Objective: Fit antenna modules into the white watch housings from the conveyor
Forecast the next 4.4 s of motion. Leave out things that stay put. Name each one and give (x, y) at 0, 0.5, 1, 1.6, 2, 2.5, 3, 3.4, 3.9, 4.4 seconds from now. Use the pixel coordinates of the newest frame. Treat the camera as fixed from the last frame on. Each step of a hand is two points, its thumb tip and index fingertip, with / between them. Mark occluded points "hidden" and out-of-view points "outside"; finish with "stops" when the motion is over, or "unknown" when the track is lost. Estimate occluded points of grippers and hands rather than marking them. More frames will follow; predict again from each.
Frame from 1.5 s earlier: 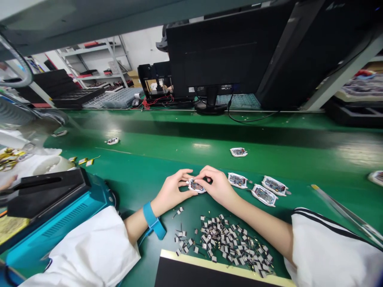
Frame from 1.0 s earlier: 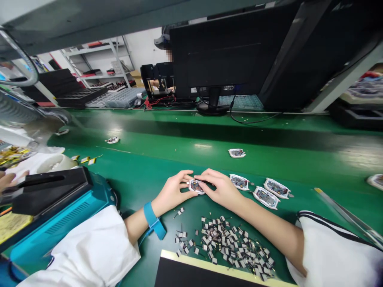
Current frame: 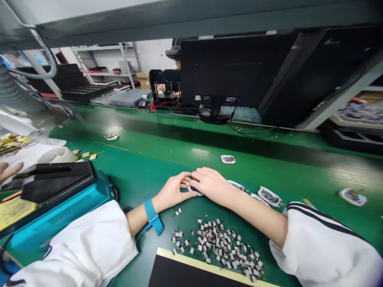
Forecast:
white watch housing: (194, 189) (187, 171) (181, 156) stops
white watch housing: (227, 159) (224, 159) (196, 192) (199, 191) stops
small black and silver antenna module: (178, 212) (178, 212) (177, 213) (192, 193) stops
left hand: (198, 196)/(195, 178) (182, 167)/(188, 159) (179, 210)/(189, 211) (193, 193)/(197, 191) (194, 196)/(197, 196) stops
right hand: (191, 185)/(190, 184) (224, 164)/(225, 158) (195, 202)/(194, 181) (198, 195)/(195, 185) (195, 201)/(194, 188) (194, 200)/(194, 187) (195, 200)/(194, 187) (195, 200)/(194, 187) (195, 200)/(194, 187) (199, 195)/(196, 183)

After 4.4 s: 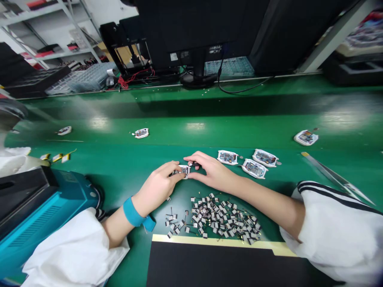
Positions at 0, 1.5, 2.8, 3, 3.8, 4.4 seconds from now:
small black and silver antenna module: (184, 171) (192, 165) (189, 171) (190, 169) hidden hidden
left hand: (180, 177)/(186, 177) (182, 178)/(185, 177) (182, 177)/(185, 178) (181, 176)/(185, 178) (177, 173)/(184, 162) (185, 178)/(181, 152)
right hand: (188, 175)/(183, 162) (189, 167)/(194, 169) (182, 176)/(194, 179) (181, 173)/(193, 178) (197, 163)/(200, 167) (185, 171)/(188, 171)

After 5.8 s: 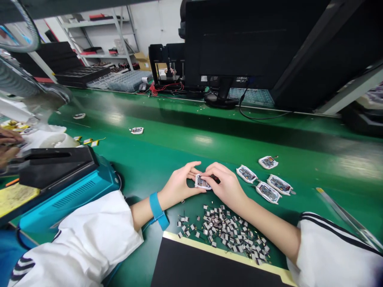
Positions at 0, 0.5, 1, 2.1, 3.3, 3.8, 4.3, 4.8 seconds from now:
white watch housing: (203, 182) (200, 179) (202, 181) (190, 142) stops
white watch housing: (268, 163) (268, 163) (268, 163) (253, 158) (213, 178) stops
small black and silver antenna module: hidden (182, 201) (182, 201) (182, 201) (204, 180) (205, 180) stops
left hand: (206, 192)/(202, 164) (203, 189)/(197, 168) (205, 190)/(198, 169) (187, 154)/(186, 149) (203, 182)/(205, 181) stops
right hand: (203, 175)/(202, 178) (205, 182)/(198, 175) (200, 176)/(200, 176) (257, 161)/(251, 153) (207, 182)/(202, 172) (205, 188)/(201, 174) stops

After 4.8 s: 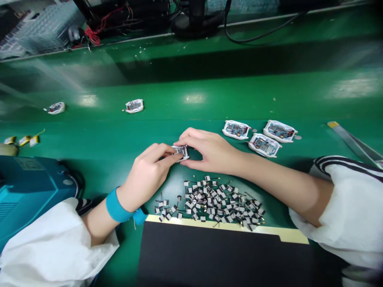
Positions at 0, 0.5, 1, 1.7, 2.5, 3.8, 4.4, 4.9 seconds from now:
white watch housing: (180, 152) (181, 152) (181, 153) (180, 152) (178, 153) (176, 153) (173, 155) (173, 157)
small black and silver antenna module: (181, 154) (182, 153) (182, 153) (182, 153) (188, 143) (191, 147) (184, 153) (188, 148)
left hand: (176, 160)/(183, 157) (176, 159)/(183, 155) (176, 160)/(184, 156) (175, 158)/(185, 156) (177, 159)/(185, 157) (176, 159)/(183, 158) (176, 158)/(175, 166) (177, 158)/(182, 164)
right hand: (183, 163)/(175, 147) (182, 162)/(175, 146) (182, 162)/(175, 147) (183, 162)/(175, 147) (191, 142)/(181, 144) (188, 151)/(197, 154) (181, 155)/(190, 164) (179, 152)/(191, 153)

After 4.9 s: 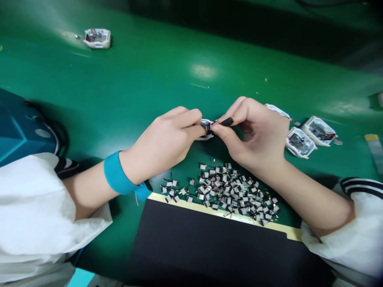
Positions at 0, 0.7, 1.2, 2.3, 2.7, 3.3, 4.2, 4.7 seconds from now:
white watch housing: (204, 129) (216, 122) (216, 130) (215, 133) (214, 131) (212, 127) (206, 129) (207, 129)
small black and silver antenna module: (226, 122) (217, 125) hidden hidden hidden hidden hidden hidden
left hand: (203, 133)/(202, 142) (197, 137)/(219, 85) (209, 150)/(223, 104) (211, 155)/(222, 107) (210, 152)/(217, 107) (210, 149)/(211, 104) (207, 148)/(209, 107) (209, 148)/(208, 107)
right hand: (213, 125)/(226, 130) (214, 131)/(218, 128) (216, 140)/(212, 137) (213, 130)/(213, 136) (222, 130)/(206, 128) (209, 123)/(205, 124) (210, 132)/(201, 127) (206, 124)/(203, 125)

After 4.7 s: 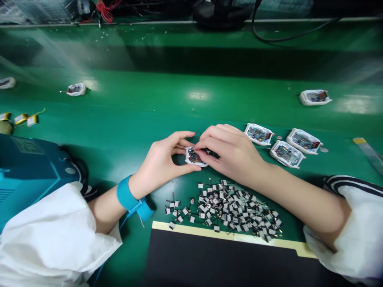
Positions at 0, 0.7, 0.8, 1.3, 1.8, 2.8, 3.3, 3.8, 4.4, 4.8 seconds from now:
white watch housing: (196, 156) (194, 140) (184, 112) (172, 99) stops
white watch housing: (315, 97) (315, 97) (315, 97) (295, 99) (206, 157) (207, 152) stops
left hand: (202, 169)/(197, 136) (198, 150)/(192, 120) (191, 122)/(180, 100) (195, 181)/(210, 179) (194, 191)/(200, 187) (198, 160)/(205, 155) (207, 163)/(213, 162) (203, 162)/(210, 160) stops
right hand: (197, 149)/(196, 149) (233, 118)/(217, 113) (284, 89)/(279, 61) (299, 110)/(299, 99) (209, 169)/(207, 148) (210, 165)/(205, 144) (207, 163)/(201, 147) (208, 164)/(200, 149) (208, 165)/(201, 148) (207, 165)/(201, 145)

